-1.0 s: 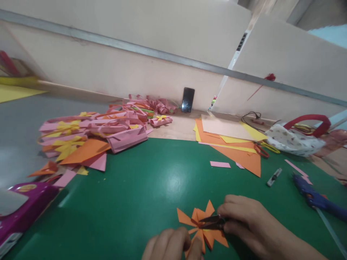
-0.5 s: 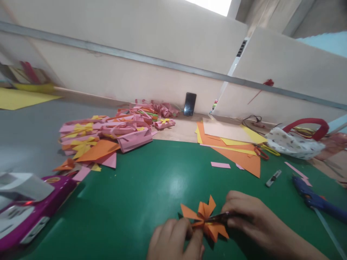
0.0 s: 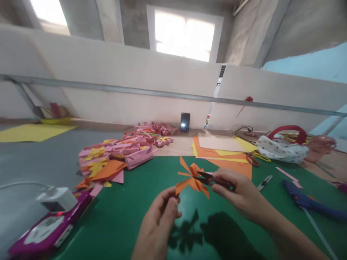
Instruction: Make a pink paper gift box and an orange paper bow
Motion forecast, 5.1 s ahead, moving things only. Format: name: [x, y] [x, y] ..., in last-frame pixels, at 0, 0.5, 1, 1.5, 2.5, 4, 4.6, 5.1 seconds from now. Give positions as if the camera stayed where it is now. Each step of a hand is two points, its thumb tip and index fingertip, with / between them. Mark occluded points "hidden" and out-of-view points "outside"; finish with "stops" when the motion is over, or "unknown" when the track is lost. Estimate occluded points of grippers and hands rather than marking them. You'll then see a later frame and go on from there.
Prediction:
orange paper bow: [192, 179] [189, 155] [183, 164] stops
pink-handled snips: [213, 180] [202, 162] [196, 171] [197, 171] [195, 174] [198, 173] stops
left hand: [169, 185]/[176, 183] [180, 158]/[186, 161] [184, 165]/[186, 164] [185, 172]/[188, 172] [184, 171]/[186, 175] [185, 170]/[185, 169] [184, 165]/[184, 167] [184, 164]/[184, 166]
right hand: [212, 186]/[209, 187] [200, 166]/[198, 168] [194, 173]/[192, 175] [194, 174]/[192, 169] [197, 175]/[193, 172] [197, 178]/[192, 170] stops

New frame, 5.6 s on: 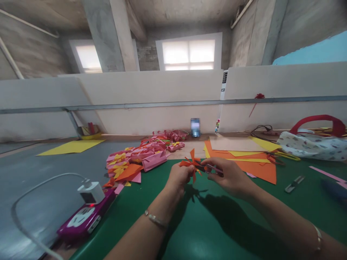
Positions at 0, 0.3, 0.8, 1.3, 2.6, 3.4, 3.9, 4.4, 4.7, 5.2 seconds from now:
orange paper bow: [192, 164] [190, 162] [196, 166] [199, 170] [202, 169] [206, 171] stops
pink-handled snips: [209, 168] [213, 160] [224, 167] [235, 173] stops
left hand: [194, 162]/[195, 164] [189, 160]/[190, 161] [199, 172]/[198, 170] [201, 167]/[202, 171] [206, 175]/[205, 173] [207, 176]/[210, 170] [205, 178]/[204, 172] [209, 177]/[210, 173] [206, 176]/[208, 170] [195, 161]/[196, 164]
right hand: [209, 174]/[200, 167] [213, 167]/[207, 160] [205, 172]/[205, 172] [206, 174]/[206, 179] [206, 173]/[209, 177] [209, 176]/[211, 177] [206, 178]/[210, 178] [209, 178]/[209, 178] [209, 178]/[210, 180] [206, 177]/[208, 176]

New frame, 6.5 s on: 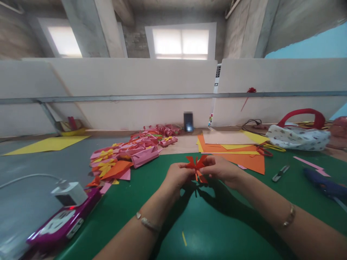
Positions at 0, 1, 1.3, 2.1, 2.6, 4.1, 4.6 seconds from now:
metal thread snips: [280, 173] [280, 173] [280, 173] [280, 173] [280, 173] [280, 173] [288, 162]
left hand: [197, 174]/[200, 171] [199, 174]/[200, 169] [203, 176]/[201, 172] [195, 165]/[195, 167] [195, 166]/[195, 166] [197, 166]/[196, 164] [199, 167]/[196, 164]
right hand: [200, 174]/[197, 169] [202, 158]/[199, 153] [201, 163]/[200, 165] [198, 169]/[196, 171] [199, 171]/[194, 174] [269, 166]/[269, 162] [283, 161]/[288, 162]

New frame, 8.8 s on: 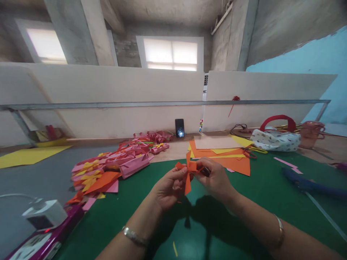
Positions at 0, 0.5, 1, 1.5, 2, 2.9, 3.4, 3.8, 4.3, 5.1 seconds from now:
metal thread snips: [205, 171] [206, 173] [216, 160] [206, 162] [206, 163] [208, 168] [210, 168] [213, 162] [210, 165] [216, 161]
left hand: [188, 170]/[187, 167] [190, 174]/[188, 168] [192, 169]/[185, 165] [194, 171]/[189, 168] [191, 173]/[189, 164] [190, 171]/[189, 161] [194, 171]/[189, 162] [194, 168]/[190, 163] [195, 174]/[189, 169] [191, 176]/[191, 173]
right hand: [194, 171]/[194, 173] [195, 173]/[193, 174] [201, 155]/[199, 160] [191, 174]/[197, 172] [190, 174]/[193, 174] [193, 173]/[195, 171] [194, 174]/[194, 167] [195, 171]/[196, 166] [191, 172]/[196, 170] [199, 164]/[197, 156]

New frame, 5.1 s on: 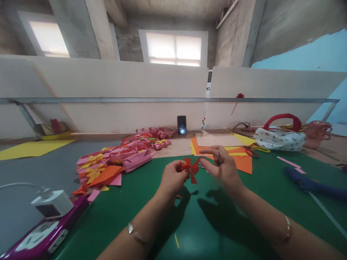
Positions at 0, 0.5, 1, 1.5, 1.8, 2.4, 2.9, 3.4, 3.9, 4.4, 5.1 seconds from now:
orange paper bow: [191, 168] [191, 170] [190, 167] [189, 167] [189, 168] [189, 168] [183, 165] [187, 167] [191, 169] [194, 172] [196, 174]
metal thread snips: [219, 157] [203, 171] [197, 184] [196, 186] [196, 184] [203, 164] [201, 166] [212, 174] stops
blue hot glue gun: [304, 182] [304, 182] [304, 182] [304, 182] [304, 182] [304, 182] [304, 182] [304, 182] [304, 181] [253, 210] [224, 190]
left hand: [193, 172]/[193, 169] [192, 175]/[194, 171] [195, 172]/[194, 168] [193, 172]/[192, 168] [193, 169]/[191, 170] [192, 170]/[192, 171] [187, 164]/[186, 167] unknown
right hand: [201, 160]/[199, 153] [199, 171]/[195, 172] [196, 167]/[193, 173] [196, 168]/[192, 174] [196, 167]/[192, 173] [194, 167]/[196, 155] [206, 166]/[202, 155] [238, 156]/[230, 152] [314, 182]/[302, 176] [246, 231]/[243, 222] [219, 204]/[226, 203]

